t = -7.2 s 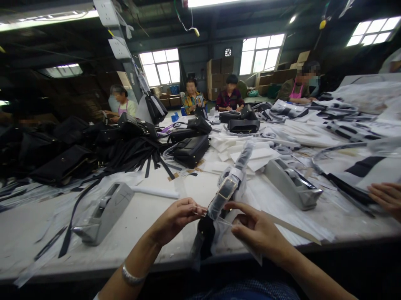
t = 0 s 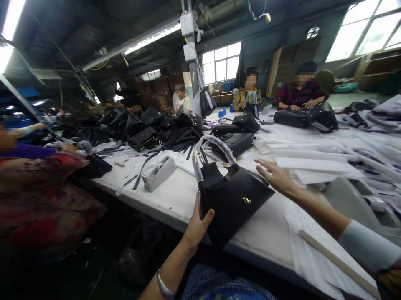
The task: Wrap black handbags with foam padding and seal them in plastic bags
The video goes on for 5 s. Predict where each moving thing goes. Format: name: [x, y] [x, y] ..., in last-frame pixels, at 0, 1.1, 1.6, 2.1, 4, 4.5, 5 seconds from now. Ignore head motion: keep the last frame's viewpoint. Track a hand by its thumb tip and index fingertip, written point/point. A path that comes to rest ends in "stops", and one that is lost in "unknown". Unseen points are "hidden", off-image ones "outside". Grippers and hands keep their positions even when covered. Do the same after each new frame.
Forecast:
black handbag: [233, 201] [243, 207] [248, 209] [253, 211] [250, 215] [248, 212] [246, 210]
thin white wrapping sheet: hidden hidden hidden hidden [260, 158] [257, 154] [245, 128]
left hand: [210, 205]/[201, 190] [242, 225]/[250, 210] unknown

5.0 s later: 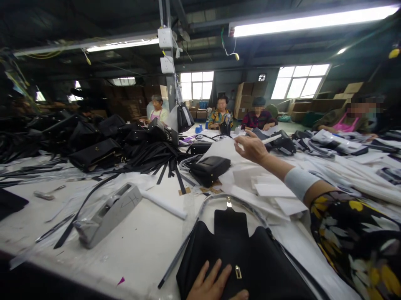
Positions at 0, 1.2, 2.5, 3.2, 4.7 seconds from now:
black handbag: [235, 265] [242, 285] [239, 273] [242, 278] [237, 273]
thin white wrapping sheet: [227, 152] [243, 252] [240, 261] [243, 258] [238, 260]
left hand: [231, 295]/[244, 290] outside/[244, 296] outside [234, 286]/[234, 250] [232, 295]/[230, 260]
right hand: [236, 145]/[234, 143] [239, 269]/[224, 256] [228, 291]/[212, 270] [240, 272]/[233, 253] outside/[227, 253]

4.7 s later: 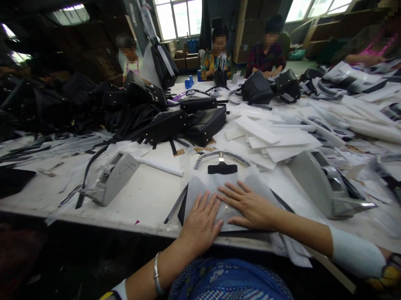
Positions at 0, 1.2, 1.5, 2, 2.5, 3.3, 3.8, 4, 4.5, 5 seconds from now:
black handbag: [226, 208] [227, 201] [225, 192] [225, 191] [226, 195] [225, 192] [225, 199] [225, 198] [226, 201] [227, 202]
thin white wrapping sheet: [227, 200] [230, 194] [226, 189] [225, 192] [226, 196] [225, 193] [225, 200] [225, 199] [236, 205] [230, 205]
left hand: [222, 221]/[220, 201] [219, 217]/[219, 200] [218, 188]/[214, 178] [219, 186]/[212, 180] [217, 196]/[210, 186] [219, 190]/[212, 183] [218, 188]/[211, 183] [219, 188]/[213, 181] [228, 220]/[228, 195] [228, 222]/[228, 196]
right hand: [230, 224]/[218, 197] [238, 212]/[226, 202] [236, 187]/[231, 178] [235, 185]/[236, 184] [237, 191]/[240, 187] [236, 185]/[234, 179] [231, 189]/[240, 190] [230, 188]/[238, 188] [231, 188]/[237, 186] [235, 211]/[227, 186]

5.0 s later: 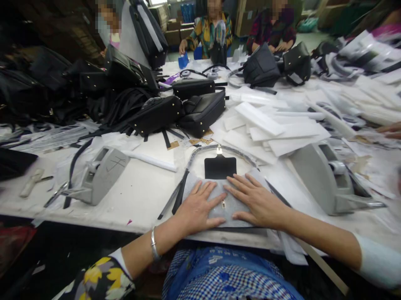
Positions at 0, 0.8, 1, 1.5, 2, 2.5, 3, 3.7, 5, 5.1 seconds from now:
black handbag: [224, 201] [224, 201] [223, 204] [223, 204] [224, 201] [224, 202] [224, 203] [223, 201] [195, 199] [207, 198]
thin white wrapping sheet: [227, 204] [231, 203] [229, 213] [227, 212] [227, 207] [228, 204] [229, 207] [225, 208] [189, 204] [197, 200]
flat white foam pad: hidden hidden hidden hidden hidden [263, 127] [229, 144] [218, 202] [205, 200] [213, 202]
white foam roll: [152, 161] [152, 161] [152, 161] [152, 161] [152, 161] [152, 161] [152, 161] [152, 161] [149, 160] [147, 149]
left hand: [225, 222]/[225, 194] [221, 229]/[222, 194] [220, 228]/[224, 194] [221, 226]/[223, 209] [219, 227]/[232, 221] [218, 227]/[232, 221] [218, 228]/[231, 221] [219, 229]/[231, 221] [224, 223]/[231, 207] [223, 221]/[230, 205]
right hand: [232, 210]/[224, 183] [218, 159]/[214, 154] [230, 204]/[218, 203] [227, 208]/[219, 205] [222, 204]/[221, 206] [243, 135]/[242, 127] [255, 145]/[242, 136] [235, 215]/[222, 204] [157, 170]/[160, 163] [165, 162]/[168, 155]

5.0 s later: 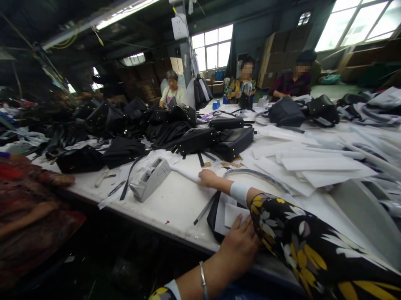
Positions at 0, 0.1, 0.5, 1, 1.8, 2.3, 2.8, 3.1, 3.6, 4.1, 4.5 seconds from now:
black handbag: [229, 213] [240, 214] [260, 226] [266, 220] [258, 220] [253, 216] [256, 220] [251, 217] [247, 215] [243, 214] [239, 209]
thin white wrapping sheet: [222, 217] [231, 214] [260, 224] [263, 218] [258, 221] [251, 218] [254, 221] [251, 219] [246, 218] [242, 216] [238, 211]
flat white foam pad: [238, 217] [247, 219] [267, 222] [268, 216] [259, 218] [258, 218] [260, 220] [251, 216] [246, 214] [243, 213] [239, 209]
white foam roll: [187, 173] [189, 164] [268, 210] [289, 254] hidden hidden hidden hidden hidden hidden hidden
long brown cardboard strip: outside outside outside outside [359, 284] [319, 179] stops
left hand: [259, 243]/[267, 228] [258, 241]/[266, 225] [252, 229]/[265, 221] [268, 251]/[268, 218] [257, 237]/[269, 221] [254, 236]/[267, 222] [265, 238]/[279, 228] [255, 236]/[272, 227] [252, 234]/[267, 224] [251, 232]/[264, 220] [243, 226]/[257, 215]
right hand: [196, 181]/[197, 177] [204, 175]/[206, 171] [346, 237]/[325, 218] [315, 262]/[302, 253] outside/[378, 294] [294, 236]/[284, 205] [303, 257]/[290, 241] [315, 280]/[306, 274] [299, 264]/[289, 251] [293, 260]/[284, 245] [276, 249]/[269, 232]

